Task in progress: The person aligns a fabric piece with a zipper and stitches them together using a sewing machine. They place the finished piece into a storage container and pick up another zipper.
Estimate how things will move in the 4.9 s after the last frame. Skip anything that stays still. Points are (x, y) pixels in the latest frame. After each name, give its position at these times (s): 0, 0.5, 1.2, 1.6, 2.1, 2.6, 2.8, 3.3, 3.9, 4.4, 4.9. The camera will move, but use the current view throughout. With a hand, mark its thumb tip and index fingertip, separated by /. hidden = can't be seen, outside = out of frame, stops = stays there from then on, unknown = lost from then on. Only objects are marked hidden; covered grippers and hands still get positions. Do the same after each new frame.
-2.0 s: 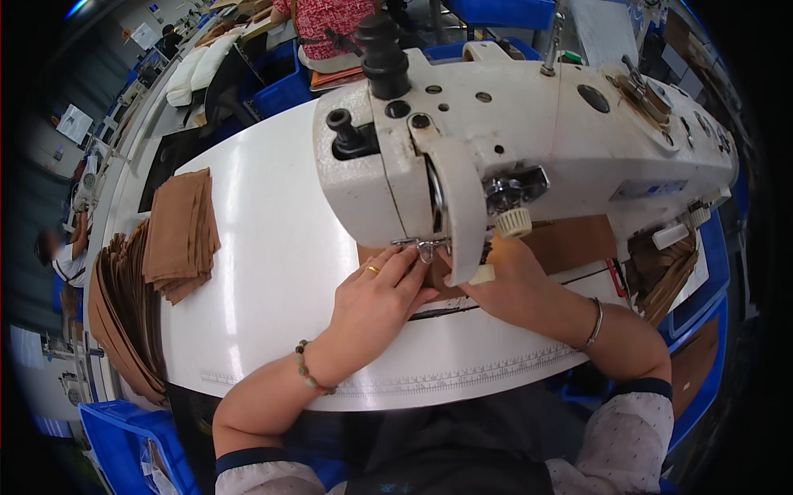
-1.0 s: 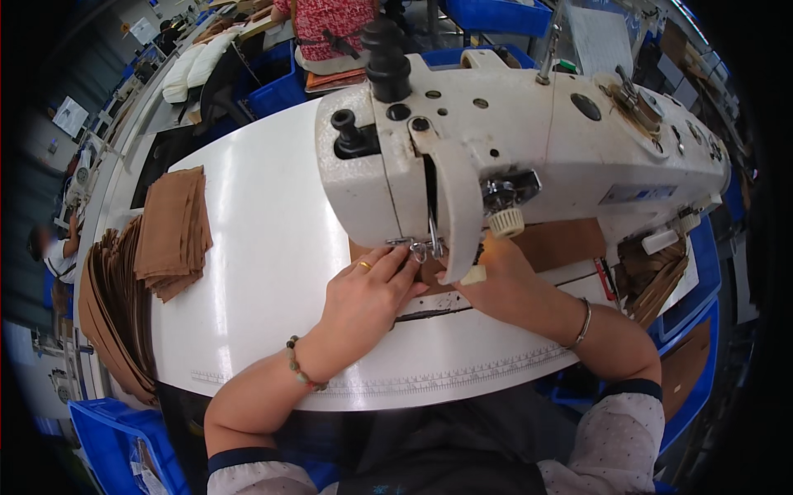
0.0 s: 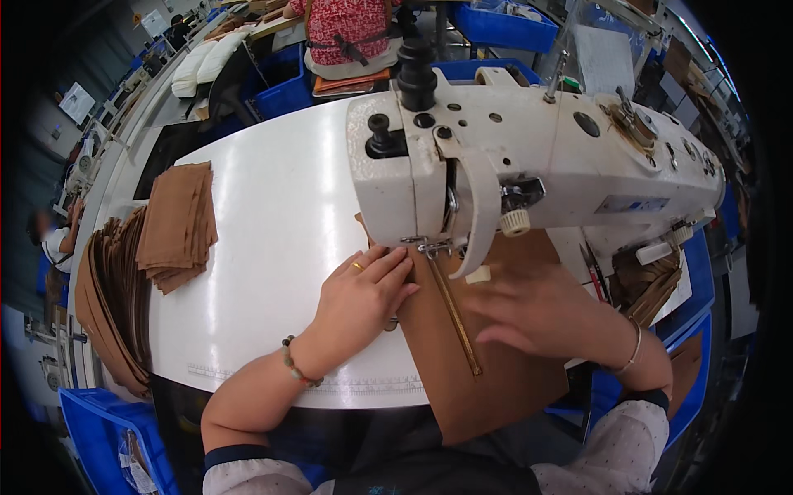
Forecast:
brown fabric panel with zipper: (477, 324) (469, 334) (468, 339) (468, 339) (468, 335) (465, 333) (465, 331) (467, 318) (463, 309) (482, 300) (490, 295)
left hand: (411, 289)/(405, 265) (411, 305)/(406, 268) (417, 323)/(407, 269) (421, 330)/(412, 273) (426, 333)/(417, 271) (425, 329)/(419, 270) (426, 325)/(418, 268) (356, 351)/(353, 331) (416, 399)/(428, 384) (440, 398)/(440, 374) (452, 396)/(441, 384)
right hand: (479, 347)/(473, 310) (448, 345)/(450, 291) (447, 342)/(448, 287) (447, 343)/(450, 289) (439, 317)/(465, 283) (443, 340)/(434, 272) (444, 339)/(437, 270) (450, 420)/(424, 392) (491, 406)/(454, 382) (597, 303)/(574, 283) (519, 344)/(507, 323)

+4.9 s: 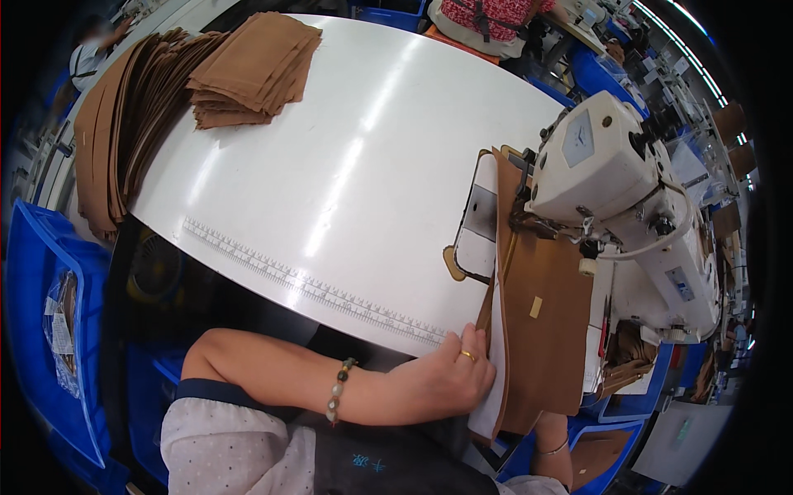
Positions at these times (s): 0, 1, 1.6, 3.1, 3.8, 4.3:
brown fabric panel with zipper: (533, 295) (529, 299) (503, 307) (508, 298) (512, 294) (513, 280)
left hand: (468, 369)/(463, 354) (447, 378)/(453, 356) (427, 389)/(451, 365) (441, 361)/(473, 294) (449, 350)/(477, 285) (469, 309)/(490, 242)
right hand: (527, 350)/(521, 327) (581, 343)/(587, 323) (466, 389)/(461, 354) (465, 365)/(493, 305) (469, 356)/(497, 294) (480, 315)/(504, 268)

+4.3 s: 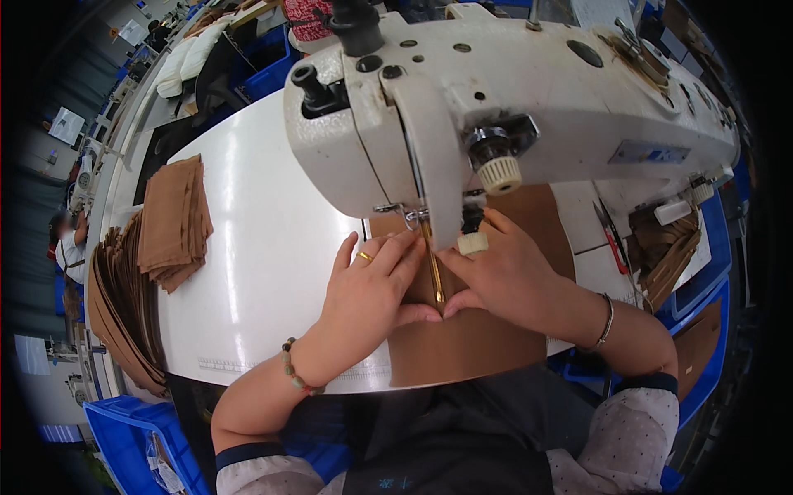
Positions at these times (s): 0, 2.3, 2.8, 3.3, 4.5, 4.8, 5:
left hand: (433, 317)/(417, 244) (437, 303)/(415, 230) (368, 311)/(383, 278) (409, 315)/(416, 292) (388, 314)/(381, 305) (430, 335)/(419, 281) (432, 336)/(419, 280)

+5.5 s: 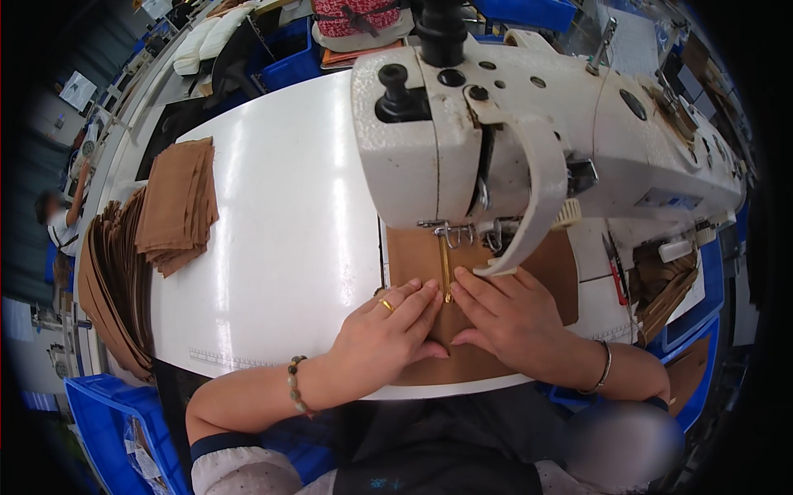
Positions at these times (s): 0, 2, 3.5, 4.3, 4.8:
brown fabric panel with zipper: (478, 264) (473, 238) (469, 263) (458, 268) (456, 263)
left hand: (436, 352)/(437, 293) (440, 305)/(436, 252) (438, 314)/(432, 256) (442, 299)/(433, 244) (443, 294)/(432, 241)

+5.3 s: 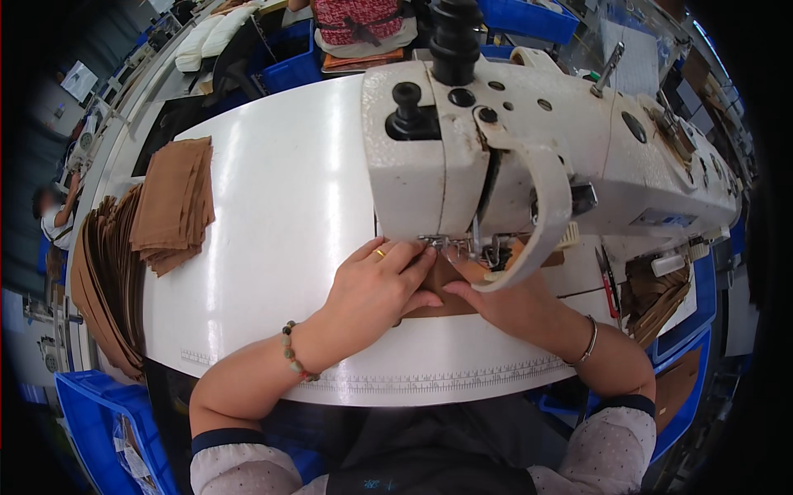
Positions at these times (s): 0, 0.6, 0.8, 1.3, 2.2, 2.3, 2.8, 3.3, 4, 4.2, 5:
brown fabric panel with zipper: (451, 272) (476, 271) (504, 286) (497, 298) (499, 299) (499, 299) (500, 298) (498, 299) (498, 298) (495, 293) (515, 275)
left hand: (438, 304)/(427, 254) (424, 290)/(421, 254) (428, 302)/(425, 262) (430, 318)/(426, 265) (432, 311)/(420, 260) (432, 311)/(419, 261) (431, 309)/(419, 258) (432, 307)/(423, 256) (436, 305)/(423, 254) (438, 300)/(428, 249) (429, 292)/(436, 264)
right hand: (453, 287)/(460, 263) (473, 292)/(485, 276) (452, 345)/(457, 308) (452, 303)/(459, 278) (451, 295)/(462, 269) (451, 295)/(460, 269) (451, 293)/(459, 265) (527, 218)/(526, 200) (507, 266)/(530, 262) (503, 306)/(513, 290) (338, 322)/(454, 218)

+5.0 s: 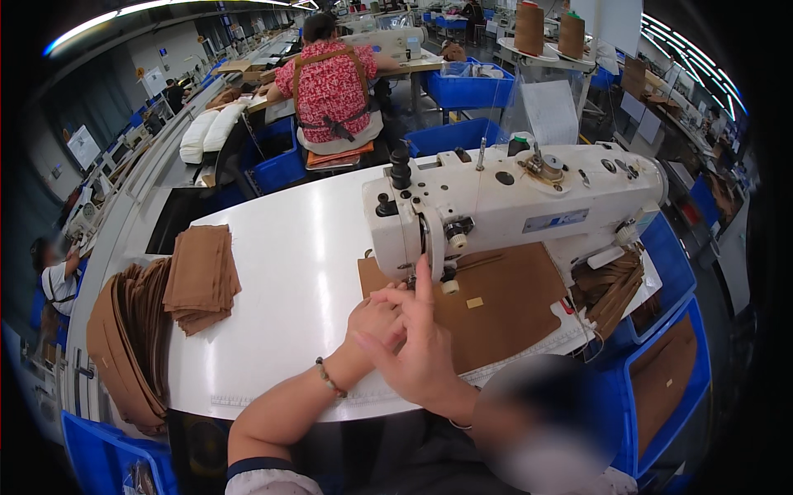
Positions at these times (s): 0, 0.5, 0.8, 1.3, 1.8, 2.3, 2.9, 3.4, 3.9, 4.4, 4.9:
brown fabric panel with zipper: (476, 299) (476, 297) (474, 300) (468, 305) (470, 309) (467, 365) (465, 362) (470, 365) (467, 369) (467, 392) (451, 422)
red-handled thread snips: (566, 306) (566, 306) (566, 306) (565, 302) (578, 300) (493, 316) (439, 315) (432, 299) (472, 285) (486, 284) (546, 281)
left hand: (416, 325)/(417, 304) (407, 323)/(410, 293) (410, 326)/(405, 293) (419, 328)/(406, 292) (427, 333)/(410, 293) (427, 435)/(417, 386) (424, 413)/(413, 373) (406, 355)/(406, 352) (400, 354)/(404, 354) (402, 382)/(399, 374) (400, 395)/(406, 362)
right hand: (355, 334)/(416, 256) (372, 333)/(384, 307) (414, 347)/(418, 320) (575, 314)/(572, 292) (585, 319)/(573, 304) (498, 328)/(495, 307) (456, 328)/(450, 318) (449, 294)/(450, 290) (475, 285)/(471, 274) (490, 299)/(489, 286) (483, 405)/(486, 391)

